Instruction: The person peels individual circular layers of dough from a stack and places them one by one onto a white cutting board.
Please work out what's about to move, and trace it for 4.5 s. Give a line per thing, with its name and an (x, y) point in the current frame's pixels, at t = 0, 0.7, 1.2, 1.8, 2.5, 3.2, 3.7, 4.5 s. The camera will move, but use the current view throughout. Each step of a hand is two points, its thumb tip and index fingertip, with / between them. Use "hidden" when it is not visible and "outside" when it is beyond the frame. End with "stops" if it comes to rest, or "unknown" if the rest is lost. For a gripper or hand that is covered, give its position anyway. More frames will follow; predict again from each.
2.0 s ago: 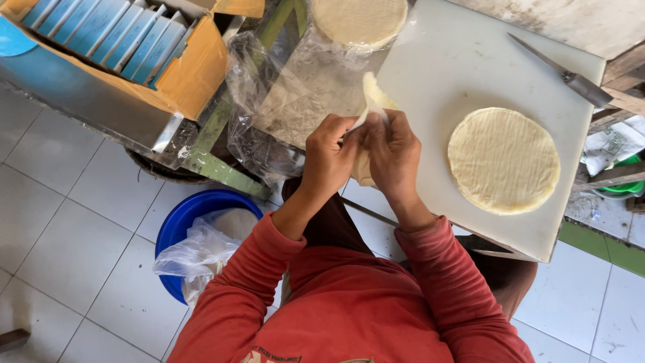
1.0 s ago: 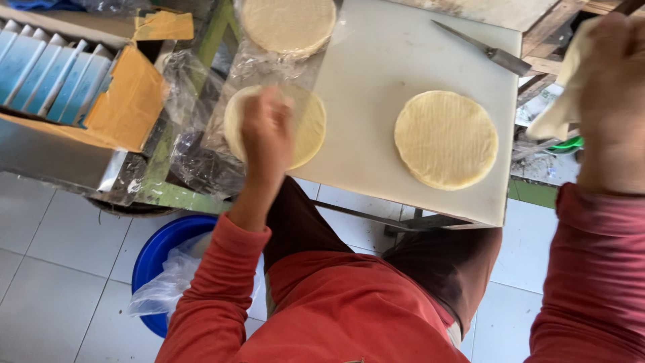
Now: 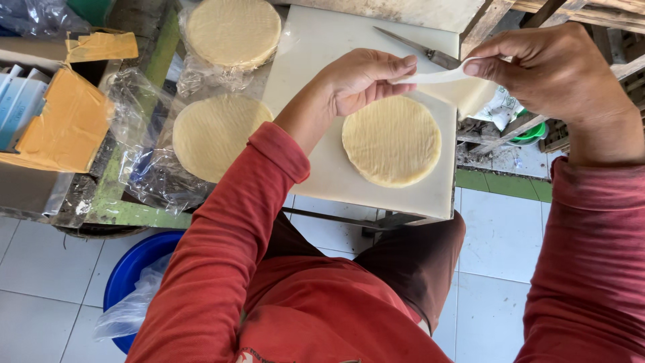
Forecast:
thin round dough sheet: (459, 86) (392, 125) (392, 136) (393, 138) (403, 137) stops
thin round dough sheet: (219, 136) (219, 136) (219, 136) (219, 136) (197, 138) (156, 131) (149, 132) (144, 140)
left hand: (403, 66)/(408, 69) (377, 143)/(356, 107) (374, 164)/(352, 121) (356, 170)/(341, 128) (252, 158)/(248, 159) (215, 131)/(219, 128) (208, 133)/(217, 131) (208, 134)/(219, 139)
right hand: (473, 68)/(477, 59) (425, 150)/(426, 145) (421, 171)/(422, 162) (438, 175)/(425, 161) (252, 124)/(263, 128) (217, 140)/(215, 137) (213, 142)/(213, 135) (217, 152)/(214, 146)

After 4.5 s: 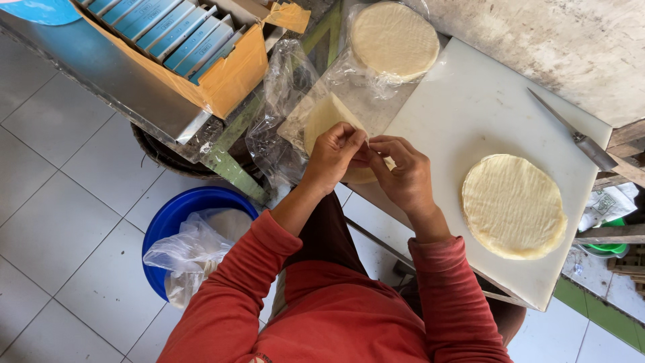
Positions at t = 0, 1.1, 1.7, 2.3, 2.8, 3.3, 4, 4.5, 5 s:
thin round dough sheet: (328, 119) (400, 160) (416, 155) (425, 158) (426, 167) (442, 164) (468, 159) (489, 179) (516, 180)
thin round dough sheet: hidden hidden (394, 187) (394, 179) (413, 180) (417, 188) (436, 175) (445, 170) (427, 147)
left hand: (361, 132)/(364, 139) (416, 139)/(412, 145) (420, 157)/(420, 159) (420, 147)/(411, 148) (432, 140)/(431, 131) (438, 146)/(433, 154) (457, 130)/(459, 136) (460, 140)/(464, 142) (403, 117)/(406, 119)
right hand: (370, 154)/(372, 147) (449, 135)/(439, 137) (438, 154)/(430, 153) (451, 152)/(445, 152) (397, 151)/(404, 150) unknown

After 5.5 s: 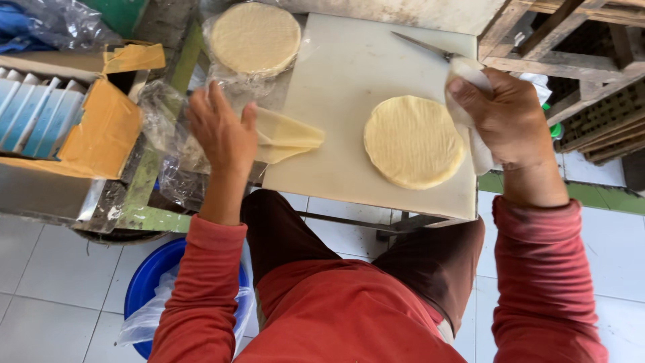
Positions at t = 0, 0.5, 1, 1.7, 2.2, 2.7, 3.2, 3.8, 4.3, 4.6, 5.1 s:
thin round dough sheet: (470, 106) (420, 158) (419, 143) (408, 140) (411, 135) stops
thin round dough sheet: (282, 136) (282, 136) (282, 136) (282, 136) (282, 136) (282, 136) (282, 136) (282, 136) (254, 123) (249, 115) (339, 111)
left hand: (260, 104)/(226, 85) (397, 128)/(396, 127) (396, 109)/(393, 106) (377, 113)/(377, 108) (412, 138)/(412, 108) (412, 149)/(410, 116) (411, 152)/(409, 120) (311, 122)/(307, 101) (234, 127)/(221, 106) (229, 100)/(229, 88) (297, 88)/(291, 80)
right hand: (455, 83)/(452, 94) (438, 136)/(437, 136) (449, 130)/(450, 131) (447, 127)/(457, 119) (421, 147)/(436, 119) (424, 146)/(434, 122) (425, 145)/(434, 121) (427, 137)/(444, 116) (254, 157)/(255, 149) (256, 108)/(259, 106) (335, 75)/(331, 58)

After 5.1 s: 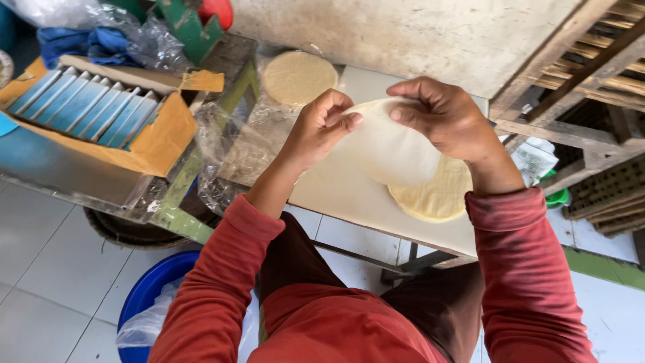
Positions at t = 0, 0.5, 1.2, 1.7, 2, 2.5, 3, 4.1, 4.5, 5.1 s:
thin round dough sheet: (388, 141) (425, 164) (393, 153) (419, 180) (404, 201) (429, 177) (430, 173) (436, 171) (431, 171) (429, 167)
left hand: (360, 118)/(354, 112) (415, 140)/(412, 137) (406, 98)/(411, 101) (430, 140)/(436, 127) (422, 162)/(424, 150) (413, 143)/(410, 137) (411, 147)/(409, 130) (403, 159)/(401, 132) (401, 158)/(400, 131) (399, 155)/(398, 131)
right hand: (395, 110)/(391, 98) (470, 127)/(463, 128) (437, 220)/(457, 207) (419, 252)/(448, 195) (441, 205)/(427, 202) (465, 164)/(471, 161) (464, 162)/(477, 150) (474, 180)/(488, 167) (460, 149)/(464, 148) (454, 143)/(457, 138)

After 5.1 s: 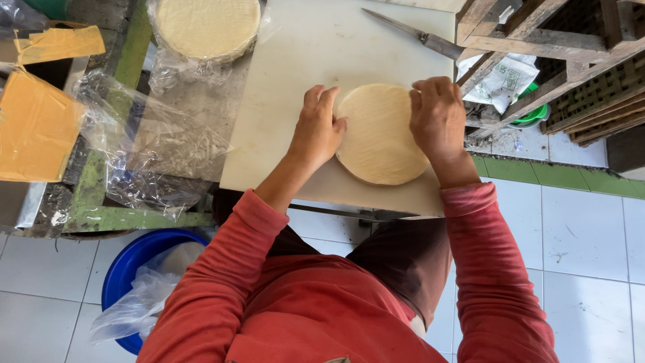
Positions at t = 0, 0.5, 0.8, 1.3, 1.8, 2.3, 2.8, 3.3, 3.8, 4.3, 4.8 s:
thin round dough sheet: (381, 133) (384, 135) (384, 135) (383, 135) (381, 133) (380, 134) (385, 142) (385, 142) (385, 142) (385, 142) (391, 146)
knife with dark handle: (420, 36) (420, 36) (420, 36) (420, 36) (420, 36) (420, 36) (420, 36) (409, 55) (426, 78) (444, 101) (468, 124)
stack of round dough sheets: (381, 136) (381, 136) (381, 136) (381, 136) (381, 136) (381, 136) (381, 136) (381, 136) (381, 136) (381, 136) (391, 147)
left hand: (342, 121)/(336, 89) (348, 127)/(345, 102) (348, 132)/(343, 109) (381, 192)/(382, 182) (383, 189)/(382, 185) (382, 186)/(378, 184) (378, 167)/(368, 129) (366, 192)/(356, 155) (361, 193)/(351, 164) (365, 177)/(355, 147) (359, 164)/(351, 140)
right hand: (410, 94)/(414, 87) (363, 137)/(358, 104) (411, 110)/(414, 95) (428, 127)/(436, 124) (430, 126)/(438, 130) (428, 126)/(440, 124) (382, 143)/(391, 107) (422, 78)/(429, 58) (379, 106)/(383, 95) (448, 144)/(450, 139) (454, 153)/(456, 154)

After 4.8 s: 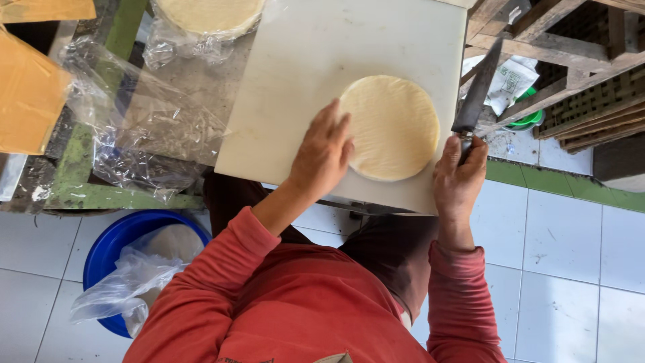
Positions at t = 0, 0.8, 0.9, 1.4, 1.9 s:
thin round dough sheet: (389, 127) (383, 123) (381, 123) (394, 85) (383, 87)
knife with dark handle: (472, 109) (457, 112) (452, 108) (469, 71) (443, 75)
stack of round dough sheets: (389, 128) (383, 124) (381, 124) (394, 85) (383, 88)
left hand: (354, 142)/(348, 115) (339, 110)/(331, 88) (343, 110)/(335, 87) (350, 92)/(344, 53) (342, 95)/(338, 61)
right hand: (454, 138)/(456, 140) (439, 143)/(454, 138) (435, 142)/(453, 134) (448, 126)/(467, 116) (427, 127)/(440, 114)

